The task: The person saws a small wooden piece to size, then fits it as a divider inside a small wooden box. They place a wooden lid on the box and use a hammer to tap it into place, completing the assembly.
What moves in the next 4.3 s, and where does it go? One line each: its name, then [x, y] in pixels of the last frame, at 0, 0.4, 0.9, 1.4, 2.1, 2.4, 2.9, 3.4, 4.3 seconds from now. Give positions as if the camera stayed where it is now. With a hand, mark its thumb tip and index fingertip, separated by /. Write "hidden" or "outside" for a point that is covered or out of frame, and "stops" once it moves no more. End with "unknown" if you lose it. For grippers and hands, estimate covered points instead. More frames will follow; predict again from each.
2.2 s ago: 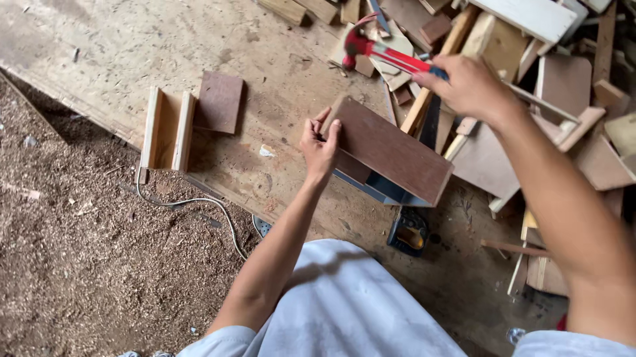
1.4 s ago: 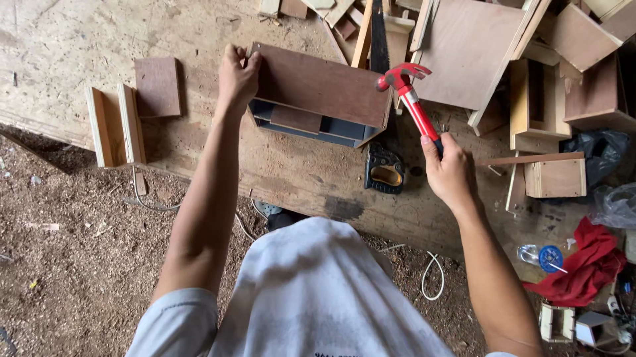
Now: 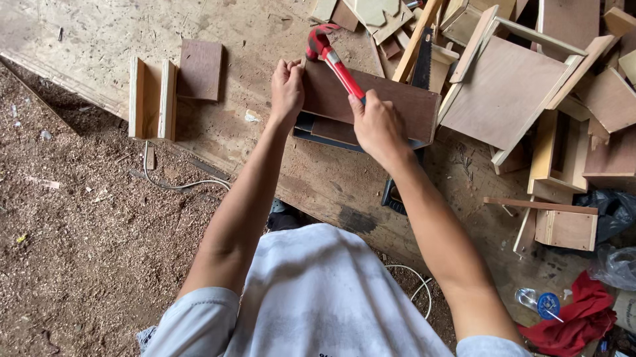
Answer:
red claw hammer: [338, 69] [355, 71] [381, 81] [353, 29] [270, 22] [275, 34] [304, 31] [400, 101] [445, 121]
small plywood divider panel: [334, 132] [334, 132] [334, 132] [334, 132] [334, 132] [334, 132] [334, 132] [334, 132] [368, 139]
wooden box with reddish-brown top and dark interior: [366, 109] [357, 109] [364, 105] [352, 113] [326, 119] [334, 118] [346, 120] [358, 113] [376, 107]
left hand: [297, 68]/[299, 74] [295, 71]/[297, 66] [297, 72]/[297, 68] [308, 99]/[292, 87] [304, 101]/[291, 92] [302, 102]/[292, 96] [300, 103]/[291, 101] [299, 95]/[284, 104] [365, 127]/[346, 114]
right hand: [351, 100]/[359, 117] [366, 103]/[374, 116] [387, 115]/[388, 128] [366, 55]/[376, 75] [281, 34]/[316, 24] [285, 38]/[318, 29] [326, 43]/[356, 53] [412, 123]/[418, 137] [441, 147]/[429, 162]

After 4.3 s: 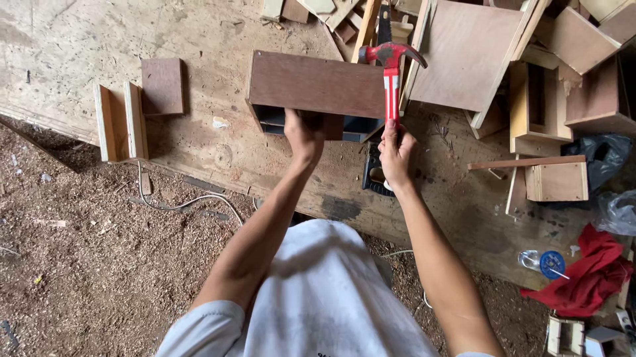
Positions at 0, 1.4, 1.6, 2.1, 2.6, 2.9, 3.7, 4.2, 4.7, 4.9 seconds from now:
red claw hammer: [392, 97] [386, 57] [390, 60] [385, 65] [381, 64] [379, 63] [381, 66] stops
left hand: [321, 116]/[299, 106] [335, 131]/[328, 140] [334, 130]/[326, 140] [337, 131]/[327, 139] [331, 129]/[323, 139] [330, 129]/[322, 138] [327, 132]/[319, 142] [327, 133]/[317, 141] [328, 133]/[320, 141] [328, 131]/[321, 135]
right hand: [391, 125]/[385, 141] [384, 84]/[380, 99] [388, 84]/[386, 99] [386, 84]/[382, 104] [382, 84]/[378, 103] stops

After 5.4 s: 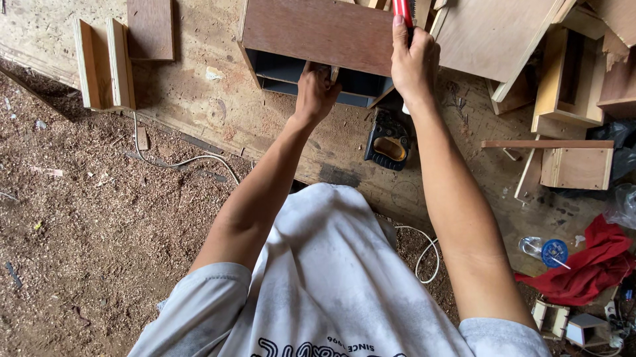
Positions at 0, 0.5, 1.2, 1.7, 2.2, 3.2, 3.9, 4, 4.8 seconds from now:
red claw hammer: [401, 12] [398, 5] [415, 5] [445, 66] [432, 99] stops
small plywood divider panel: [333, 76] [336, 75] [347, 90] [358, 90] [370, 96] [355, 72] [353, 60] [349, 62] [347, 58]
wooden box with reddish-brown top and dark interior: [318, 44] [318, 44] [318, 44] [318, 44] [318, 44] [354, 28] [356, 23] [355, 25] [357, 20]
left hand: [336, 83]/[330, 74] [339, 85]/[331, 79] [327, 99]/[325, 101] [337, 109]/[340, 113] [353, 115]/[353, 117] outside/[308, 8] [331, 1]/[308, 11] [331, 1]/[307, 12] outside/[308, 8]
right hand: [399, 21]/[396, 52] [396, 17]/[394, 50] [418, 28]/[424, 31] [445, 79]/[452, 82] [391, 131]/[403, 108] [332, 97]/[360, 41] [350, 55]/[347, 62] [346, 54]/[346, 65] [334, 63]/[345, 68]

